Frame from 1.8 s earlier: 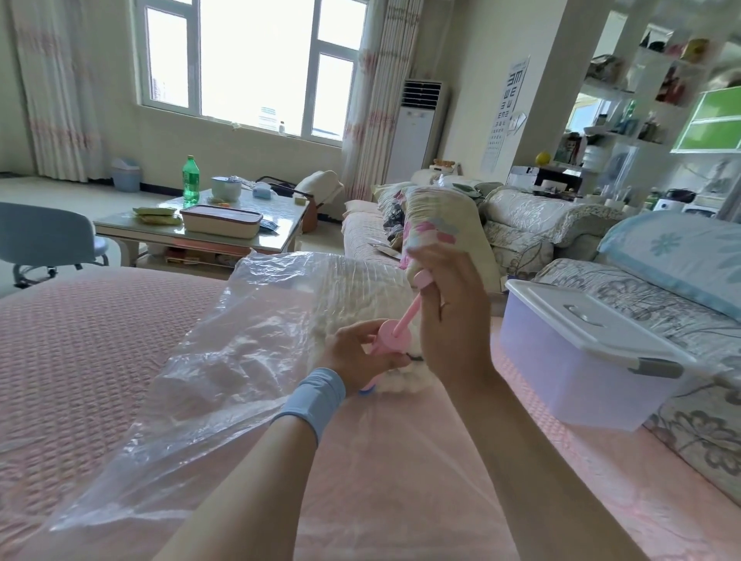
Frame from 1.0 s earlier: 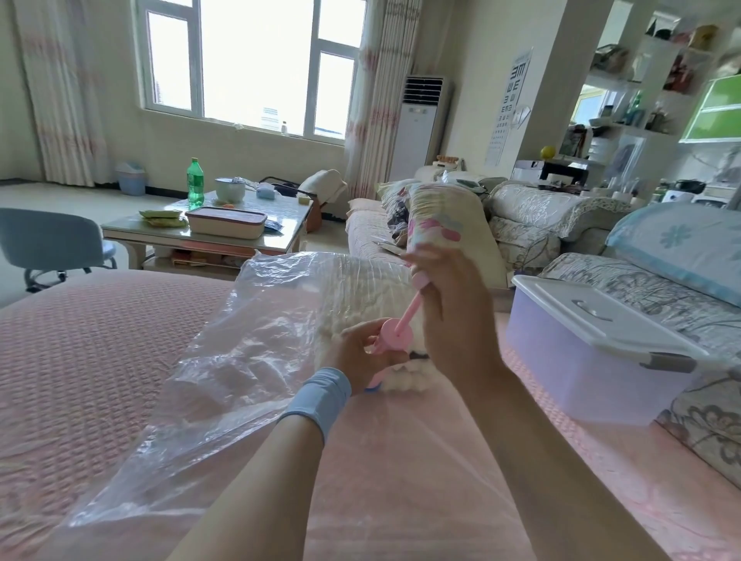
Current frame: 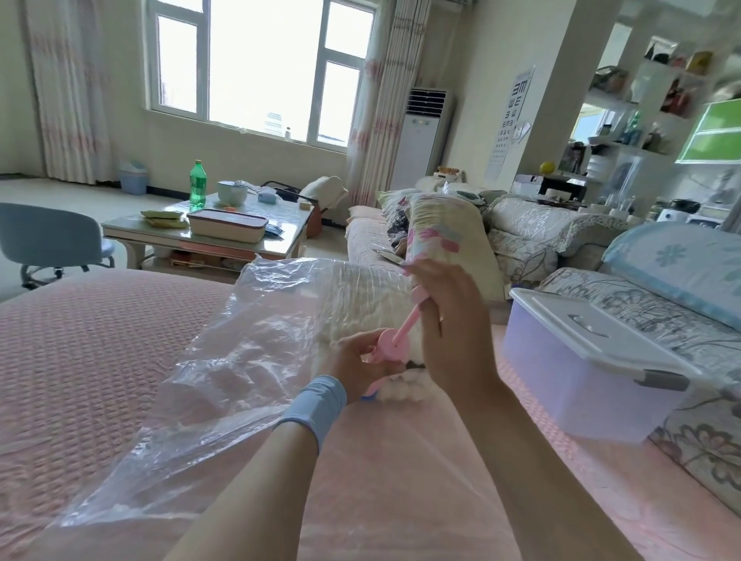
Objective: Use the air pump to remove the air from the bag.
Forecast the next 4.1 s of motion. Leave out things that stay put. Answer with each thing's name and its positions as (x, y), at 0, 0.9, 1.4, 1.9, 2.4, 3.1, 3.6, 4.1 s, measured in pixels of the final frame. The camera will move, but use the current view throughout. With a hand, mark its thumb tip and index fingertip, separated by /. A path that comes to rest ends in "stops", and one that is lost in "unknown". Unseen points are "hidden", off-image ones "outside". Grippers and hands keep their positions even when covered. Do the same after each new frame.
pink hand air pump: (393, 346) (387, 349) (392, 353) (392, 350) (381, 346) (374, 347) (368, 338) (369, 339)
left hand: (403, 368)/(400, 337) (397, 368)/(397, 346) (401, 371)/(401, 345) (405, 371)/(402, 342) (395, 366)/(394, 341) (350, 318)/(359, 299) (371, 297)/(374, 292) (361, 314)/(377, 311)
right hand: (433, 293)/(410, 267) (408, 320)/(389, 301) (424, 308)/(401, 288) (424, 311)/(402, 288) (401, 320)/(382, 299) (372, 352)/(416, 285) (352, 351)/(360, 325) (351, 345)/(361, 319)

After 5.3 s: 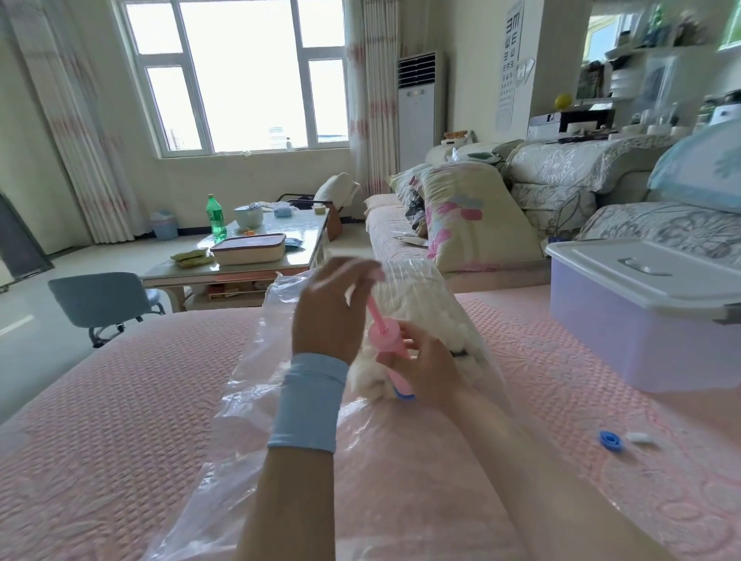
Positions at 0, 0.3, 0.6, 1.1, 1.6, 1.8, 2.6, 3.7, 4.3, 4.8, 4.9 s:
left hand: (369, 274)/(381, 274) (370, 311)/(386, 307) (349, 249)/(360, 243) (355, 253)/(368, 245) (359, 259)/(370, 245) (372, 297)/(385, 287) (376, 280)/(390, 269) (370, 268)/(380, 259) (360, 256)/(369, 241) (366, 270)/(374, 258) (367, 280)/(377, 266)

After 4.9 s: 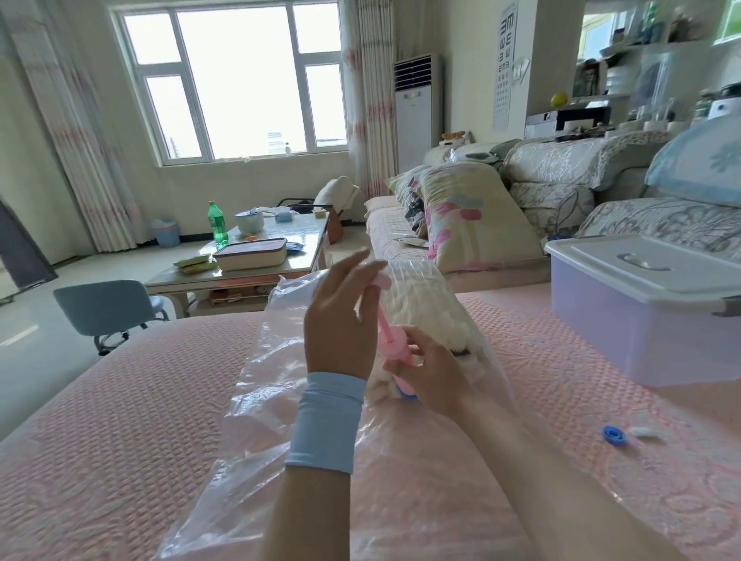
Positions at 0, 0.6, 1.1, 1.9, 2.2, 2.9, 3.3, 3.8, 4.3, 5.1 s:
pink hand air pump: (394, 344) (397, 346) (399, 347) (401, 344) (406, 347) (404, 352) (406, 352) (402, 346) (421, 349) (444, 344)
left hand: (368, 281)/(377, 267) (378, 308)/(392, 297) (377, 298)/(391, 287) (382, 288)/(395, 283) (392, 317)/(404, 310) (393, 332)/(409, 324) (392, 329)/(406, 320) (381, 295)/(393, 282) (409, 369)/(420, 335) (461, 366)/(450, 333)
right hand: (384, 364)/(386, 334) (383, 364)/(387, 333) (385, 365)/(387, 335) (389, 361)/(391, 331) (389, 363)/(390, 336) (388, 363)/(390, 336) (387, 363)/(390, 339) (387, 363)/(390, 337) (408, 356)/(412, 325) (492, 277)/(472, 253)

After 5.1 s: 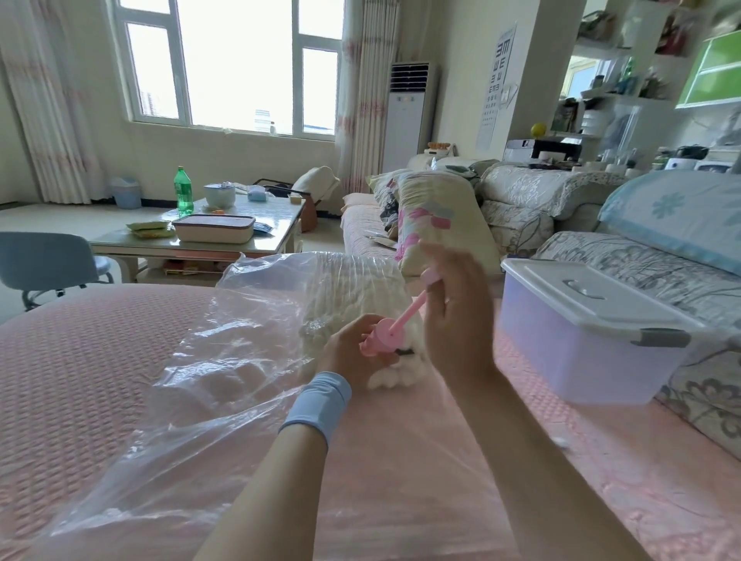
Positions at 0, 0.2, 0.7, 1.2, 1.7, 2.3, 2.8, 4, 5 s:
pink hand air pump: (386, 337) (376, 345) (370, 346) (368, 346) (367, 347) (366, 344) (365, 345) (364, 336) (366, 337)
left hand: (401, 361)/(394, 328) (397, 360)/(393, 331) (393, 358)/(386, 332) (390, 358)/(385, 330) (387, 355)/(385, 332) (385, 359)/(382, 332) (383, 359)/(379, 330) stops
right hand: (438, 277)/(423, 252) (392, 333)/(375, 315) (386, 336)/(366, 323) (385, 335)/(365, 321) (383, 340)/(362, 323) (384, 330)/(362, 310) (383, 332)/(362, 309) (399, 277)/(375, 251) (389, 306)/(363, 282)

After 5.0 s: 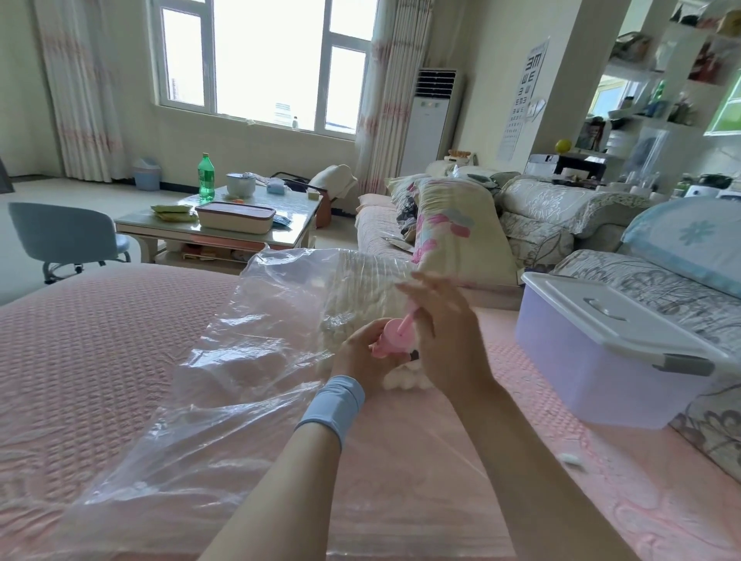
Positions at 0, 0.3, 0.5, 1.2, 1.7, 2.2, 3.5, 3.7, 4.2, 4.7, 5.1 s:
left hand: (410, 356)/(407, 327) (410, 362)/(408, 333) (410, 358)/(406, 329) (408, 362)/(406, 329) (407, 361)/(405, 328) (404, 356)/(393, 320) (412, 358)/(402, 334) (404, 355)/(397, 333) stops
right hand: (424, 308)/(400, 283) (427, 318)/(404, 294) (417, 318)/(394, 294) (455, 265)/(444, 228) (456, 264)/(437, 235) (439, 269)/(419, 240) (424, 314)/(405, 291) (412, 321)/(393, 298) (406, 325)/(390, 303) (402, 334)/(384, 318) (416, 313)/(399, 294)

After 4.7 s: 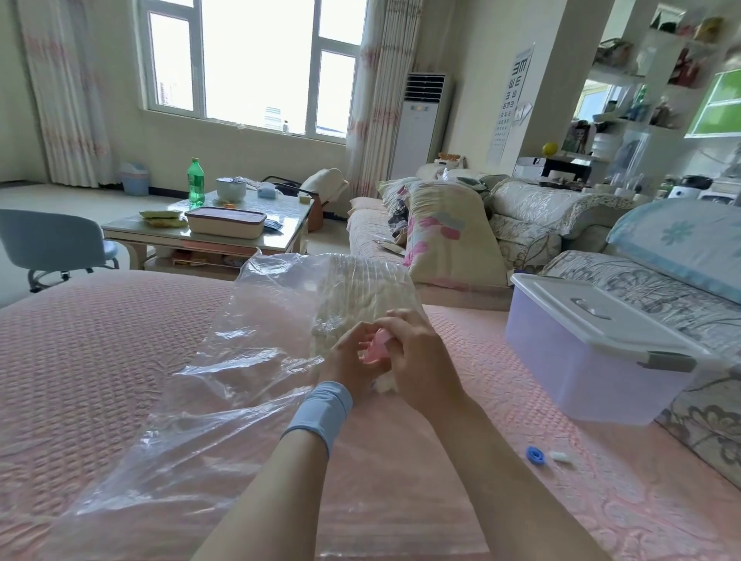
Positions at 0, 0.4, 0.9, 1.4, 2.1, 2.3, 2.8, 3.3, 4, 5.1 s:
pink hand air pump: (377, 347) (385, 341) (387, 341) (388, 342) (375, 348) (383, 339) (383, 339) (379, 341) (366, 354) (351, 334)
left hand: (392, 358)/(386, 337) (396, 359)/(386, 338) (397, 361)/(386, 337) (398, 361)/(387, 336) (391, 360)/(385, 338) (395, 358)/(384, 333) (393, 358)/(384, 333) (391, 359)/(382, 336) (348, 347)/(369, 316) (346, 309)/(356, 307)
right hand: (392, 337)/(375, 322) (405, 316)/(389, 297) (414, 305)/(395, 283) (424, 290)/(407, 266) (390, 340)/(373, 324) (419, 282)/(399, 260) (409, 295)/(389, 278) (394, 320)/(376, 306) (368, 350)/(358, 301) (336, 346)/(345, 316)

